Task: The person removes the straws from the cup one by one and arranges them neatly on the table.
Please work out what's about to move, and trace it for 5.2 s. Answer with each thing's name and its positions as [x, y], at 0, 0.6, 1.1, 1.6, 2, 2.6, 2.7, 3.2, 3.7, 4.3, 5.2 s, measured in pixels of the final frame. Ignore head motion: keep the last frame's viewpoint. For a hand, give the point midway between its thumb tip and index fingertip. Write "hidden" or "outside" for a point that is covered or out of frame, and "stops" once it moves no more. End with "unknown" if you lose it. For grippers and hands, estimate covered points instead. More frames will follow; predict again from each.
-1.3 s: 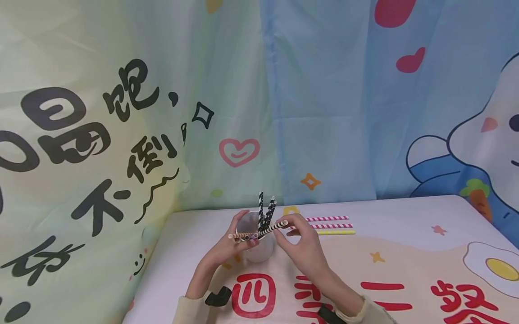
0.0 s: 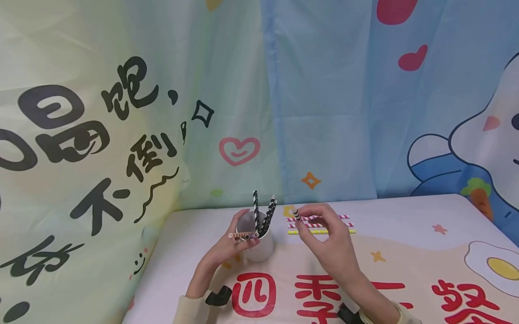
black-and-white striped straw: [299, 219] [307, 228] [316, 235] [325, 239] stops
right hand: [302, 218] [300, 227] [306, 233] [310, 236] [308, 237] [306, 237] [306, 237] [307, 235] [305, 235] [301, 236] [287, 241]

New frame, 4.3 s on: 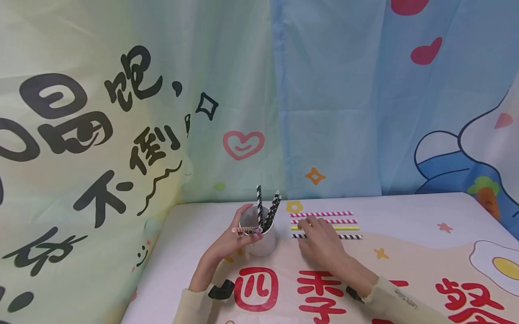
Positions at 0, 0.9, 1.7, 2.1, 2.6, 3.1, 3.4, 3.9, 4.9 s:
light purple straw: [259, 231] [259, 231] [259, 231] [260, 231] [259, 231] [259, 230] [261, 230] [265, 228] [273, 225]
right hand: [304, 232] [290, 237] [268, 233] [264, 231] [262, 232] [263, 231] [266, 229] [272, 227] [281, 223]

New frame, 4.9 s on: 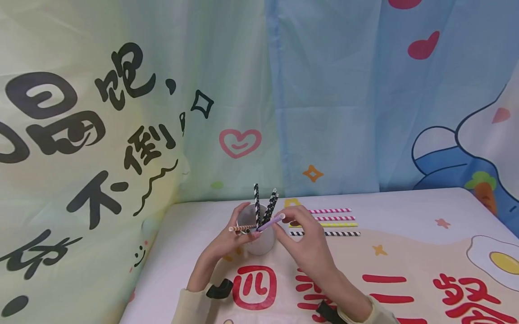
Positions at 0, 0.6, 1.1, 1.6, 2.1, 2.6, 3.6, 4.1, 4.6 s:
light purple straw: [270, 223] [279, 216] [289, 222] [300, 232] [313, 241] [327, 243] stops
right hand: [279, 222] [284, 217] [286, 218] [292, 229] [304, 239] [312, 236] stops

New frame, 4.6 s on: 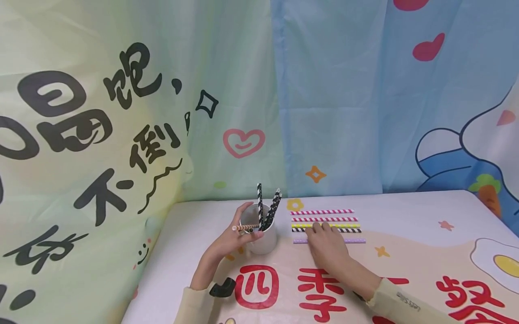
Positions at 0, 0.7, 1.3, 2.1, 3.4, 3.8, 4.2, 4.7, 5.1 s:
black-and-white striped straw: [247, 230] [247, 230] [247, 230] [247, 230] [250, 229] [258, 225] [265, 222] [273, 223] [279, 221]
right hand: [312, 238] [305, 239] [292, 243] [266, 235] [258, 229] [262, 226] [270, 222] [280, 221] [288, 220]

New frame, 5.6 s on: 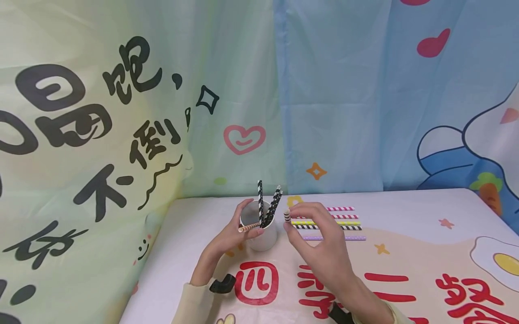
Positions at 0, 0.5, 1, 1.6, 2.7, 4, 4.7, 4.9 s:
black-and-white striped straw: [288, 220] [297, 231] [314, 244] [332, 250] stops
right hand: [291, 220] [292, 226] [301, 244] [314, 245] [315, 245] [309, 243] [289, 234] [282, 232]

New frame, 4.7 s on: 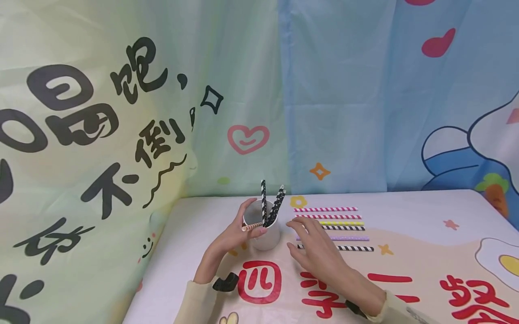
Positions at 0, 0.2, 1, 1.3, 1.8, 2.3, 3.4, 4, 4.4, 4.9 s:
orange-and-white striped straw: [253, 226] [253, 226] [253, 226] [252, 226] [251, 226] [259, 221] [281, 215] [314, 216] [314, 228] [328, 252]
right hand: [293, 234] [285, 232] [260, 227] [257, 226] [256, 226] [262, 223] [294, 211] [319, 207] [313, 221] [314, 250]

